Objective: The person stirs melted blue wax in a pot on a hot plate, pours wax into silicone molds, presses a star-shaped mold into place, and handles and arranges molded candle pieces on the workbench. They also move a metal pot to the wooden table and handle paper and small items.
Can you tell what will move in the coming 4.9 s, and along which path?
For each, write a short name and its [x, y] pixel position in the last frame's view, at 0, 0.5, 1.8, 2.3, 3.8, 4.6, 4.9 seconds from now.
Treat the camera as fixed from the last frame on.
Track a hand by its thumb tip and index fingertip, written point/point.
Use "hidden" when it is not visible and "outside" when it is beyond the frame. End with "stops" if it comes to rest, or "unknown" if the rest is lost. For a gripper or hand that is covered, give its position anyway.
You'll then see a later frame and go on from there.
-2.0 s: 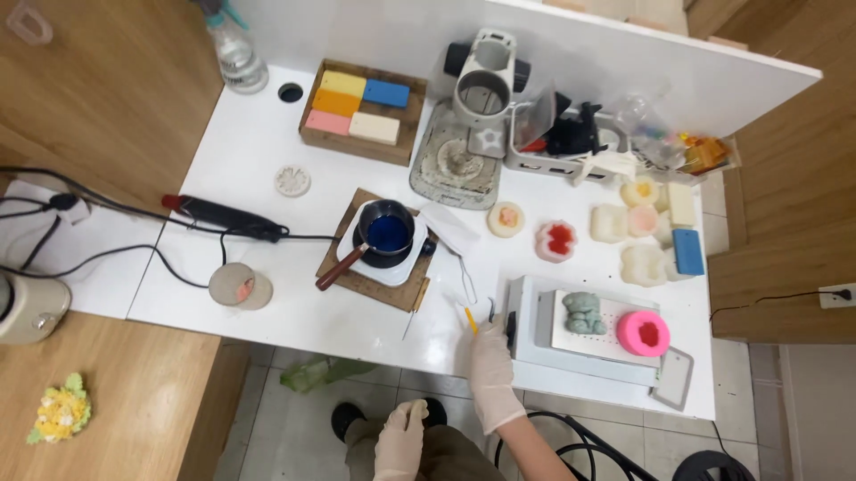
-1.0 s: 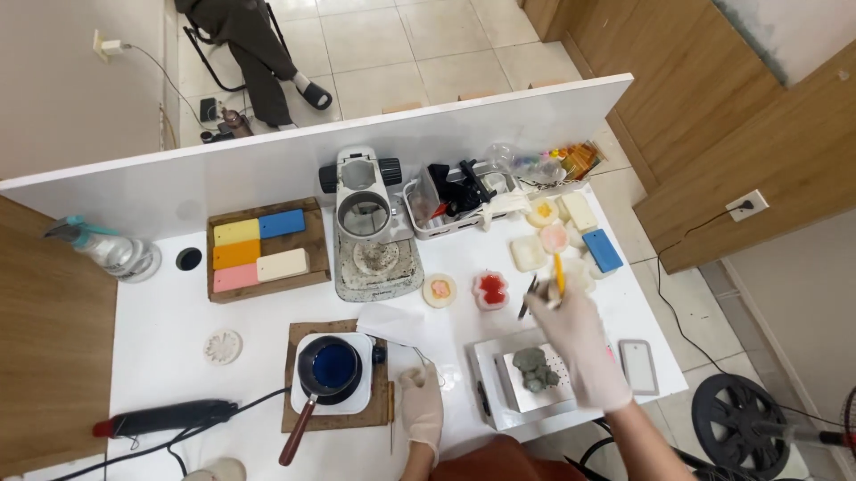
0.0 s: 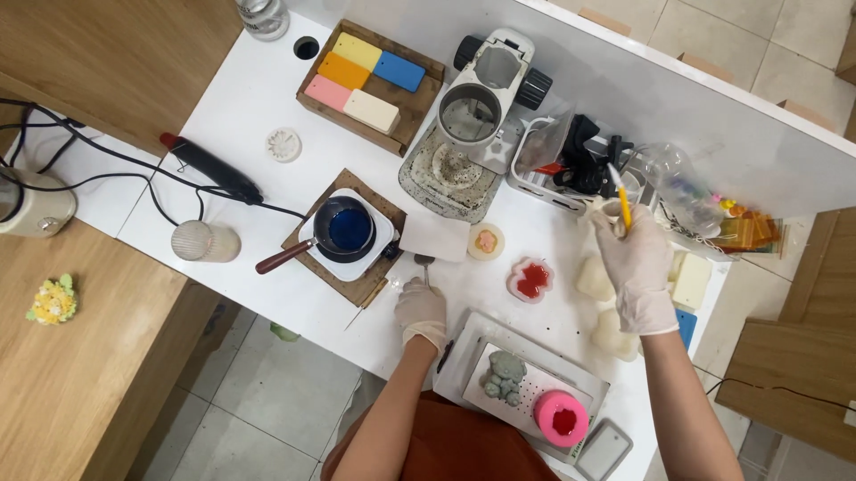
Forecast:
yellow-handled spatula: [622, 200] [493, 232] [377, 229] [377, 230] [367, 229] stops
small metal spoon: [425, 267] [428, 279] [341, 215] stops
left hand: [430, 287]/[417, 289] [419, 299]/[414, 294] [329, 226]/[340, 226] stops
right hand: [592, 221]/[610, 216] [478, 248]/[503, 257] [386, 248]/[402, 253] [387, 252]/[400, 252] [375, 249]/[372, 235] [371, 251]/[375, 239] [380, 253]/[373, 231]

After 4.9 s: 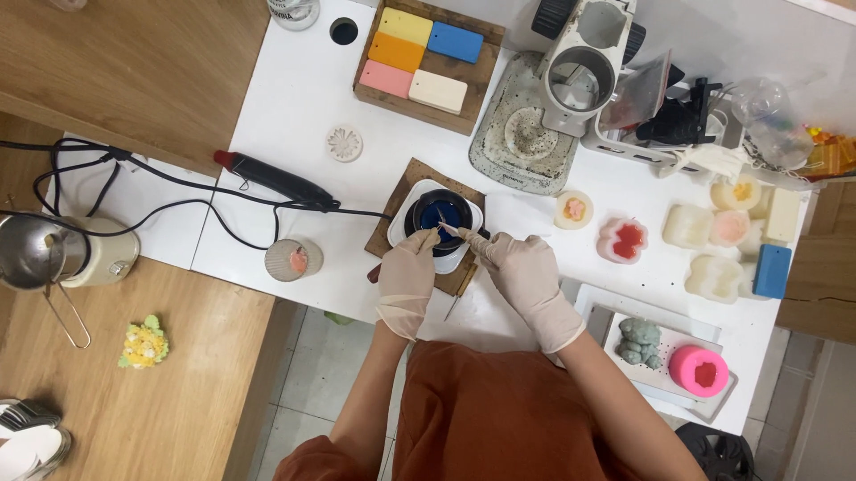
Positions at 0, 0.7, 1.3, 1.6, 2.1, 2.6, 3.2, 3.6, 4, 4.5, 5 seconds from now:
yellow-handled spatula: [459, 232] [474, 228] [476, 234] [478, 234] [501, 243] [523, 249] [505, 297] [523, 327] [629, 346] [728, 341] [595, 387]
left hand: [434, 237]/[435, 233] [436, 238]/[413, 226] [402, 240]/[402, 278] [392, 260]/[396, 236] [394, 258]/[394, 236] [386, 243]/[380, 244] [410, 291]/[404, 287] [472, 304]/[465, 296] [479, 316]/[469, 310] [454, 339]/[446, 331] [447, 297]/[437, 302]
right hand: [483, 252]/[470, 231] [492, 251]/[480, 226] [499, 254]/[477, 228] [510, 254]/[483, 227] [528, 259]/[502, 233] [530, 262]/[531, 249] [510, 323]/[514, 296] [524, 358]/[532, 318] [633, 380]/[624, 330] [737, 370]/[718, 322] [602, 416]/[591, 369]

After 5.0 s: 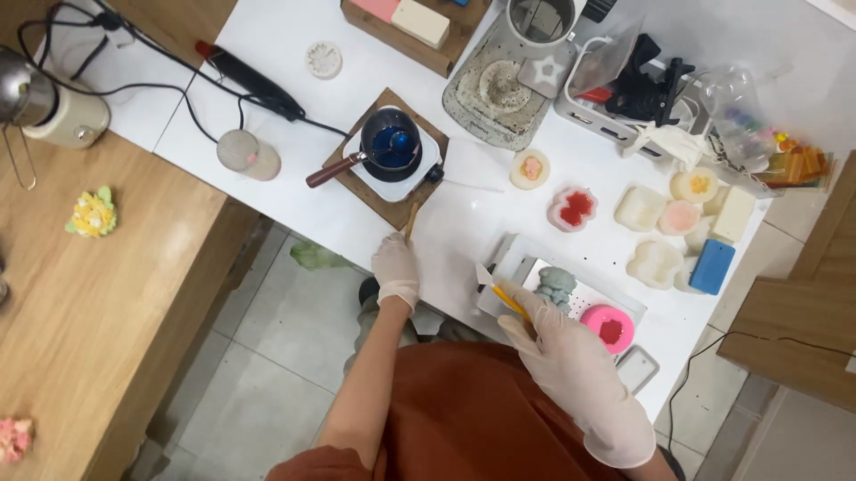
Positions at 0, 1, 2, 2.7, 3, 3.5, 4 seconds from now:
yellow-handled spatula: [506, 297] [690, 208] [634, 97] [532, 130] [542, 121] [489, 46] outside
wooden-handled awl: [411, 222] [626, 209] hidden hidden hidden hidden hidden
round cream mold with pink-orange wax: [530, 168] [530, 168] [530, 168] [532, 149] [539, 143] [490, 67] [502, 10]
left hand: [408, 240]/[398, 244] [393, 264]/[403, 241] [460, 298]/[448, 279] [456, 300]/[444, 282] [445, 305]/[435, 287] [427, 316]/[416, 299] [417, 307]/[411, 299]
right hand: [505, 321]/[506, 283] [655, 221]/[648, 215] [633, 109]/[637, 95] [529, 176]/[546, 125] [538, 154]/[548, 127] [494, 81]/[502, 47] [498, 30]/outside

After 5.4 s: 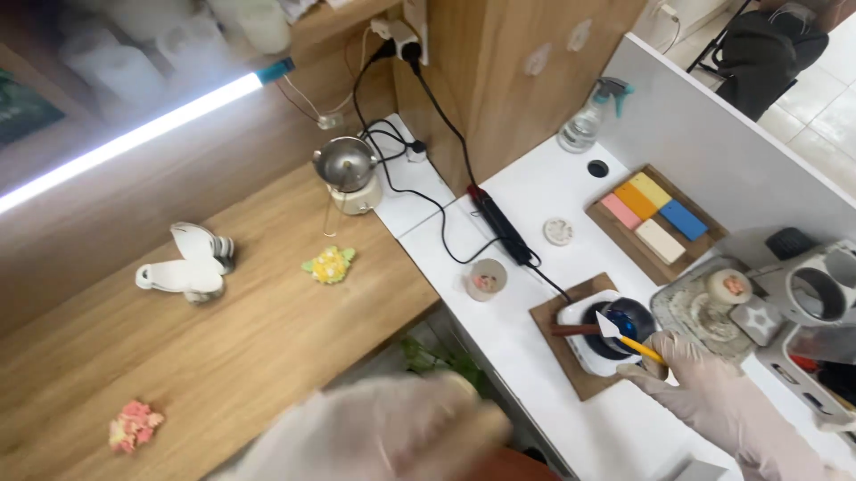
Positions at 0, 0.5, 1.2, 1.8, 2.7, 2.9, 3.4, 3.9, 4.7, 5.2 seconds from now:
yellow-handled spatula: [635, 346] [438, 330] [449, 302] [501, 305] [509, 283] [500, 270] stops
yellow flower candle with green leaves: [329, 265] [329, 265] [335, 254] [290, 299] hidden hidden hidden [290, 310] stops
steel melting pot on cream heater: [346, 164] [346, 164] [346, 164] [346, 164] [355, 174] [355, 172] [356, 165] [344, 201] [342, 230] [341, 237]
black corded plug with white adapter: [417, 147] [417, 147] [417, 147] [417, 147] [417, 147] [417, 147] [417, 147] [417, 147] [420, 144] [421, 223]
left hand: [389, 416]/[387, 423] [320, 244]/[299, 235] [354, 264]/[333, 240] [307, 299]/[272, 276] [334, 196]/[350, 205] [336, 199]/[351, 205] [341, 188]/[343, 184] [333, 218]/[340, 216] [317, 265]/[340, 275] [328, 270]/[343, 279]
right hand: [627, 375]/[648, 367] [429, 344]/[440, 351] [441, 314]/[455, 321] [501, 314]/[494, 318] [506, 306]/[517, 291] [459, 291]/[465, 282] [363, 176]/[380, 164] [367, 218]/[365, 192] [395, 178]/[396, 189] [399, 244]/[404, 260]

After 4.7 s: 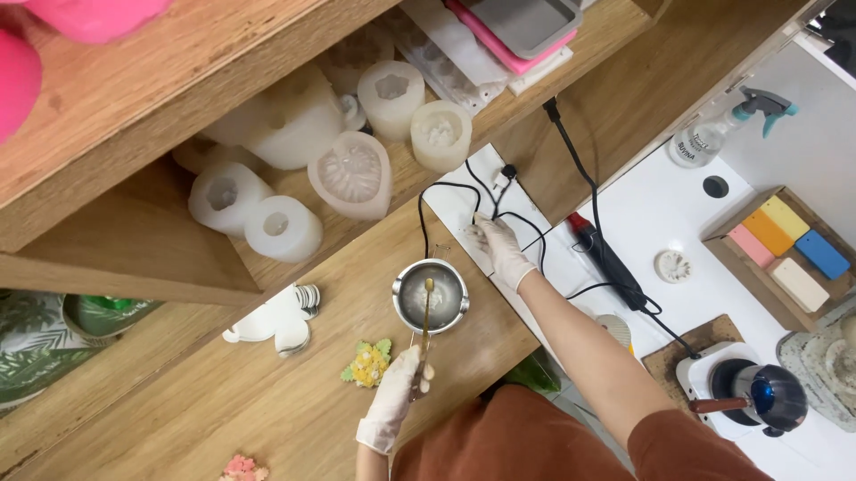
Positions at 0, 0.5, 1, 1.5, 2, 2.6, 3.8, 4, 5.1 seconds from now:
black corded plug with white adapter: [507, 174] [525, 294] [544, 352] [547, 408] [503, 373] [389, 373] [415, 206] [471, 222] [492, 310]
left hand: [409, 347]/[430, 348] [417, 346]/[430, 349] [523, 396]/[484, 352] [542, 463]/[536, 426] [496, 453]/[500, 426] [397, 443]/[391, 420] [400, 204]/[402, 203] [448, 203]/[446, 205] [376, 247]/[374, 249]
right hand: [479, 219]/[478, 229] [504, 324]/[505, 337] [520, 417]/[513, 406] [505, 472]/[486, 452] [498, 371]/[463, 376] [486, 396]/[456, 376] [503, 326]/[498, 302] [494, 252]/[501, 218] [489, 301]/[498, 306]

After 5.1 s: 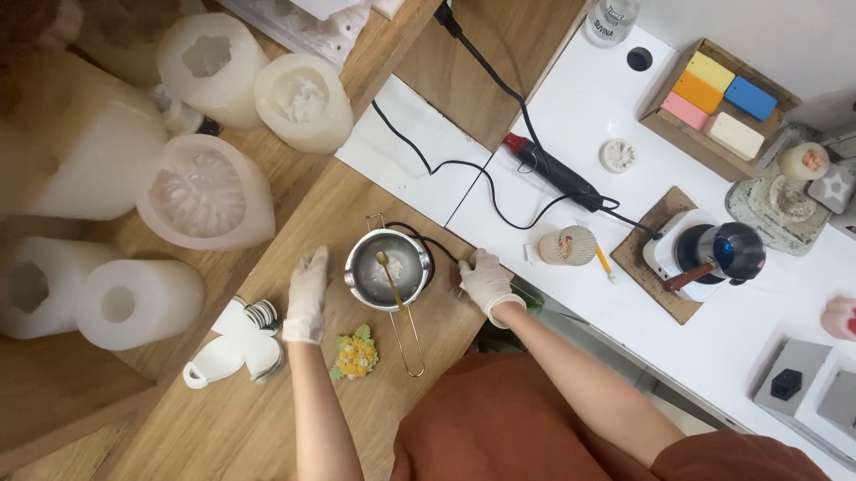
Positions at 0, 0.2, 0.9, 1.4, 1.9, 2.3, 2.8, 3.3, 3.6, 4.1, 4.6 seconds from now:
steel melting pot on cream heater: [388, 269] [388, 269] [388, 269] [390, 282] [375, 291] [354, 290] [321, 272] [326, 290] [263, 298] [264, 287] [264, 287]
black corded plug with white adapter: [467, 269] [445, 307] [420, 313] [418, 323] [419, 332] [397, 327] [371, 299] [357, 308] [337, 324] stops
left hand: [325, 247]/[326, 247] [326, 298]/[333, 300] [349, 307]/[357, 306] [358, 286]/[374, 278] [345, 298]/[363, 290] [320, 301]/[337, 295] [286, 300]/[288, 290] [300, 327]/[301, 309] [271, 338]/[286, 325] [381, 336]/[369, 317] [578, 360]/[572, 343]
right hand: [462, 260]/[473, 260] [444, 283]/[447, 284] [431, 288]/[448, 271] [426, 263]/[420, 253] [411, 267]/[406, 259] [383, 262]/[376, 258] [336, 246]/[328, 251] [336, 257]/[343, 254] [409, 308]/[400, 302] [645, 385]/[630, 384] [775, 277]/[799, 280]

